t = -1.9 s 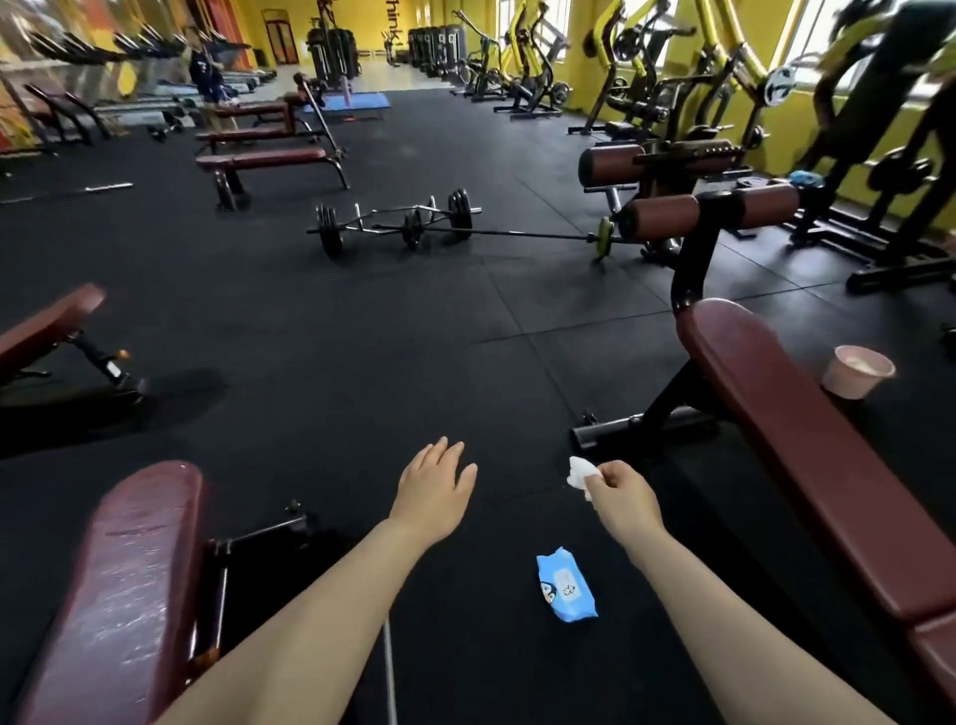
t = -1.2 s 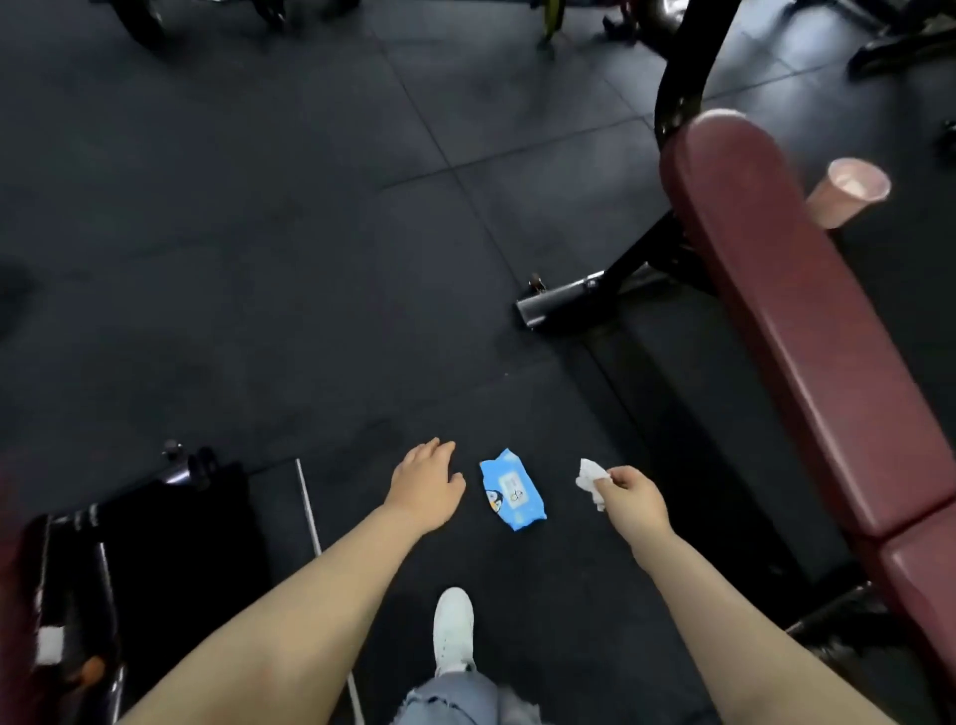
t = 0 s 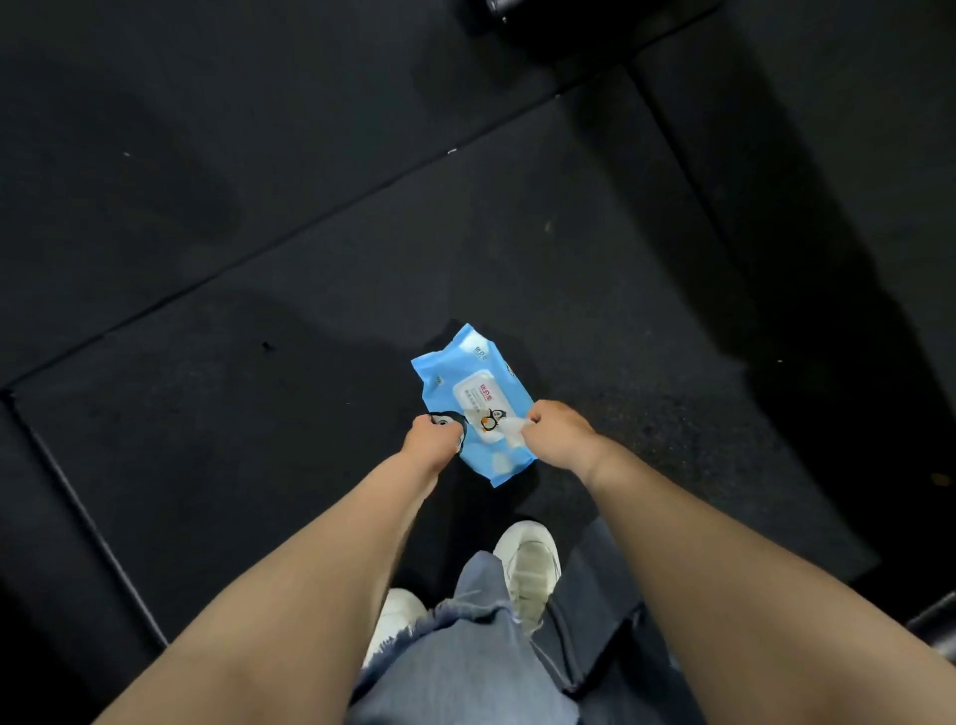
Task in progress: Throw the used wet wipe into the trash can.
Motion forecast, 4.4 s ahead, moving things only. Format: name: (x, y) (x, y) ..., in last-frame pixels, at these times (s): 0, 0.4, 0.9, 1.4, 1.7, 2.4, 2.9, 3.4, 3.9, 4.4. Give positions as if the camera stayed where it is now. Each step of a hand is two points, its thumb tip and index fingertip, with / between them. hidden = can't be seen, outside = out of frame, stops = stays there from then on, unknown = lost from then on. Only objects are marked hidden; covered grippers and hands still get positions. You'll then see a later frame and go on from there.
crumpled white wet wipe: (514, 429) (512, 424) (615, 383) hidden hidden hidden hidden hidden hidden hidden
blue wet wipe package: (476, 404) (493, 401) (471, 371) hidden hidden hidden hidden hidden hidden hidden
left hand: (454, 433)/(456, 434) (455, 391)/(456, 399) (415, 347)/(417, 375) unknown
right hand: (533, 427)/(534, 428) (524, 427)/(519, 430) (670, 369)/(653, 380) unknown

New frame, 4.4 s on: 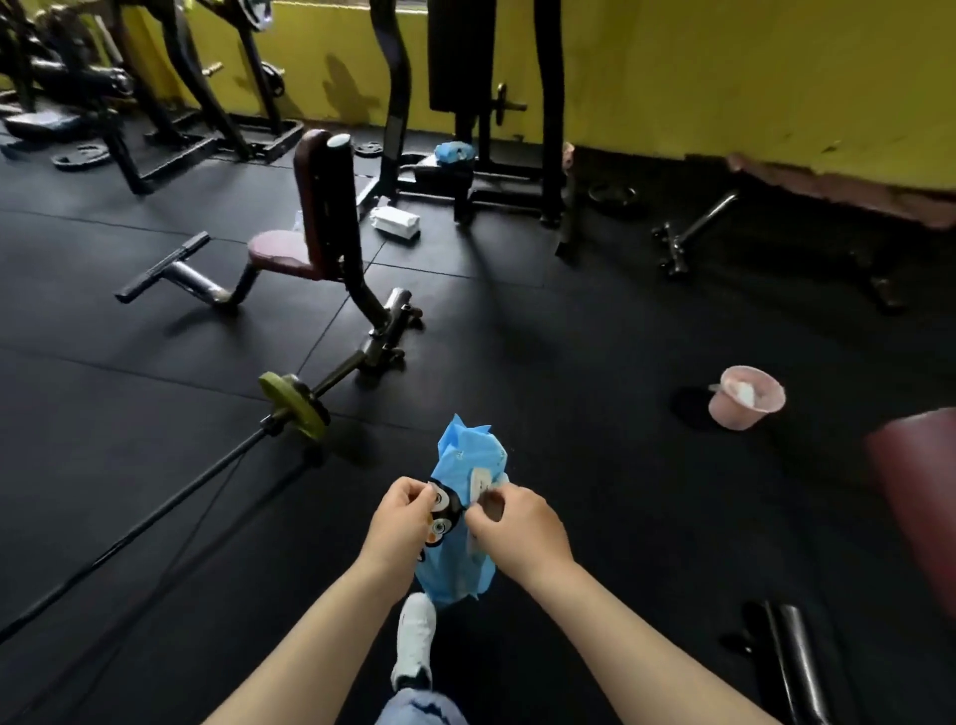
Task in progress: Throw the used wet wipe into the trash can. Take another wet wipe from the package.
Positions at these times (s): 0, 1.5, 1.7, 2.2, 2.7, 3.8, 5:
crumpled white wet wipe: (497, 487) (813, 284) (839, 278) hidden hidden hidden hidden
blue wet wipe package: (465, 510) (754, 232) (783, 226) (829, 219) (902, 236) outside outside
left hand: (434, 488)/(440, 502) (747, 218)/(746, 223) (777, 212)/(775, 217) (827, 208)/(821, 214) (900, 225)/(894, 232) outside outside
right hand: (468, 502)/(480, 510) (815, 280)/(816, 286) (840, 275)/(835, 282) (869, 258)/(867, 262) (911, 228)/(929, 243) outside outside

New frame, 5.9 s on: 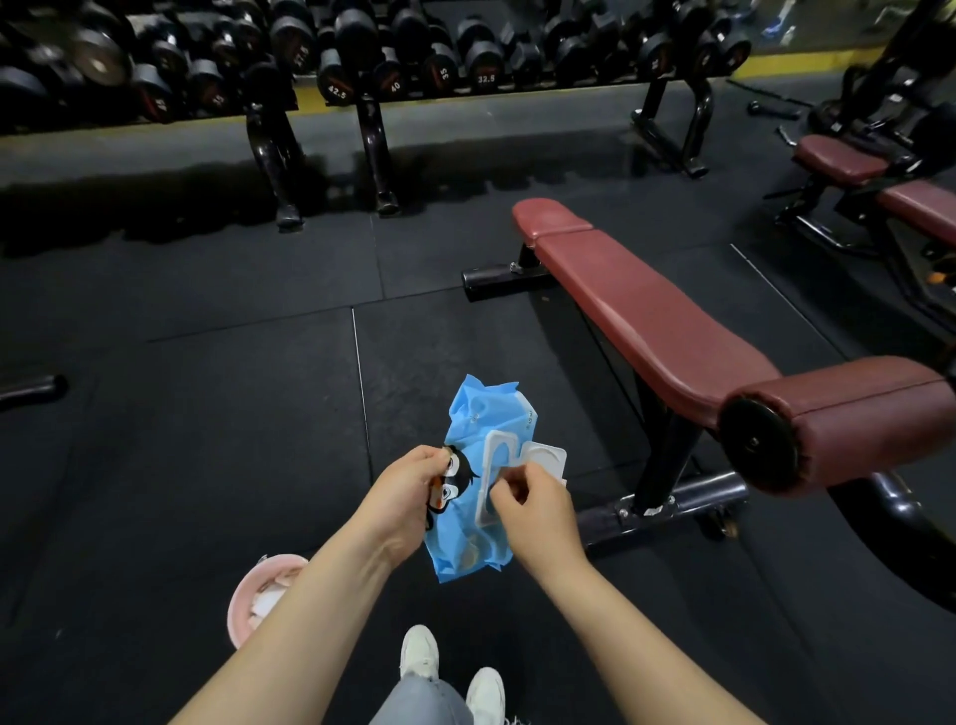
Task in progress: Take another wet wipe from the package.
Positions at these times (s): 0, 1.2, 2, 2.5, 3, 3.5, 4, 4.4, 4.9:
blue wet wipe package: (478, 478) (442, 462) (469, 468) (461, 479) (456, 486) (456, 492) (462, 480) (466, 477) (403, 447)
fresh white wet wipe: hidden (536, 440) (561, 448) (529, 527) (529, 524) (509, 473) (511, 455) (514, 442) (516, 427)
left hand: (454, 457)/(456, 466) (403, 464)/(411, 452) (429, 455)/(436, 455) (418, 450)/(438, 454) (459, 487)/(423, 474) (462, 502)/(430, 475) (456, 488)/(437, 467) (457, 479)/(439, 457) (401, 438)/(387, 424)
right hand: (499, 480)/(496, 484) (598, 423)/(609, 440) (572, 447)/(563, 449) (524, 458)/(516, 449) (502, 458)/(500, 467) (466, 486)/(504, 453) (470, 483)/(500, 463) (478, 471)/(506, 458) (537, 420)/(529, 402)

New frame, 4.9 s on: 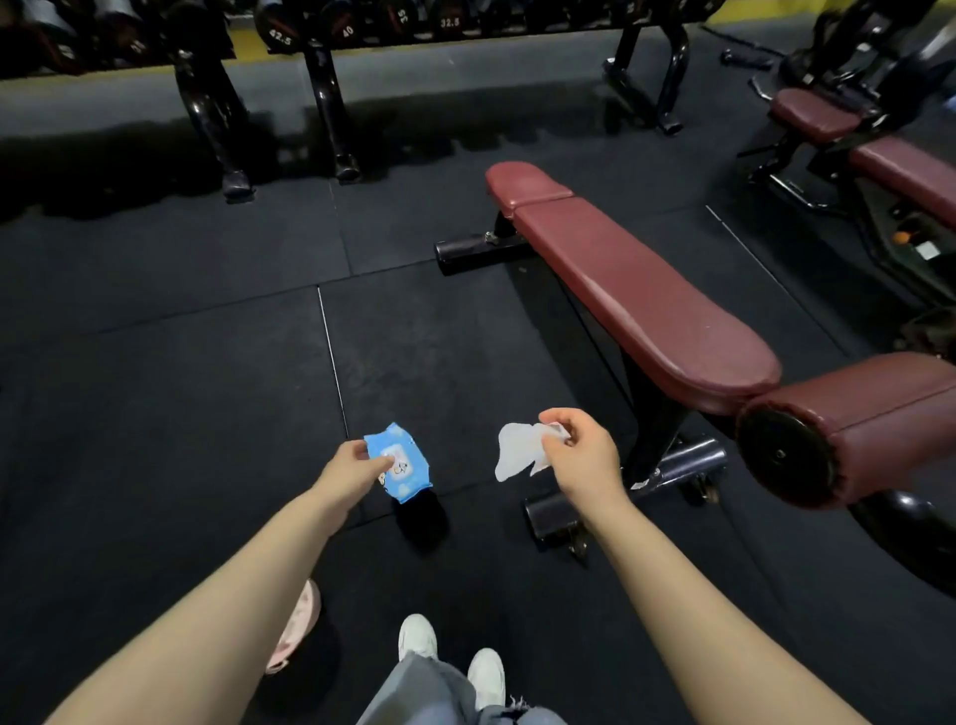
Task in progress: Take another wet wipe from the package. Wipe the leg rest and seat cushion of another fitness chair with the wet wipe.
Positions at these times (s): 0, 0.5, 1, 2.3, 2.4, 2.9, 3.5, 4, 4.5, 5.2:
fresh white wet wipe: (526, 447) (532, 477) (626, 544) outside outside outside outside outside outside outside
left hand: (395, 458)/(377, 440) (534, 453)/(537, 442) (636, 514)/(629, 522) outside outside outside outside outside outside outside
right hand: (549, 438)/(540, 419) (557, 438)/(552, 412) (667, 552)/(659, 537) outside outside outside outside outside outside outside

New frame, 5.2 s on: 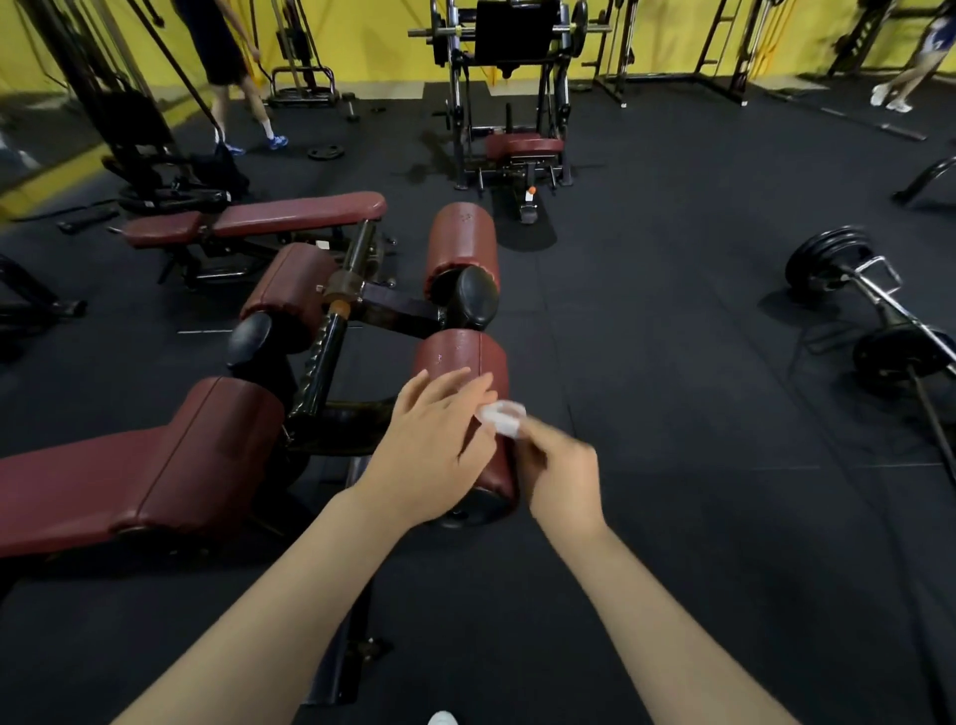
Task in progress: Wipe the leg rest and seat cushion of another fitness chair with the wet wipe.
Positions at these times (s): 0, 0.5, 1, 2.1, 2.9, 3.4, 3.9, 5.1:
fresh white wet wipe: (502, 417) (471, 467) (465, 440) (455, 383) (480, 486) (455, 471) (463, 385) (467, 370)
left hand: (486, 422)/(494, 385) (427, 413)/(443, 379) (385, 414)/(417, 405) (379, 444)/(401, 413) (384, 437)/(408, 403) (362, 448)/(390, 421) (374, 443)/(404, 435) (370, 433)/(388, 412)
right hand: (516, 447)/(496, 422) (505, 470)/(476, 458) (505, 445)/(466, 428) (486, 381)/(446, 390) (507, 474)/(472, 473) (500, 448)/(454, 447) (504, 389)/(470, 395) (501, 383)/(470, 394)

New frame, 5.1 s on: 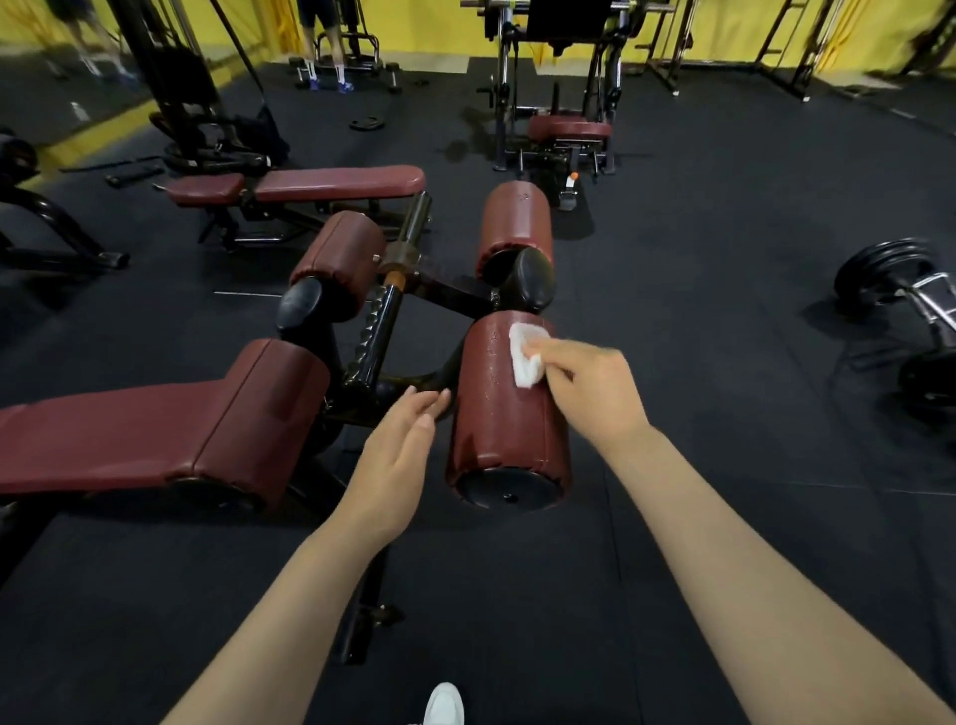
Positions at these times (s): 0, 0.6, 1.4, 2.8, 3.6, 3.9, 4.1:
fresh white wet wipe: (526, 354) (515, 313) (579, 496) (710, 301) (574, 184) (538, 214) (538, 223)
left hand: (430, 409)/(445, 390) (434, 423)/(449, 403) (518, 442)/(533, 393) (631, 280)/(631, 257) (542, 235)/(540, 216) (527, 209)/(529, 194) (526, 206)/(534, 191)
right hand: (560, 370)/(528, 379) (545, 323)/(516, 335) (598, 490)/(577, 484) (721, 294)/(715, 295) (588, 188)/(575, 179) (563, 224)/(549, 211) (557, 234)/(540, 224)

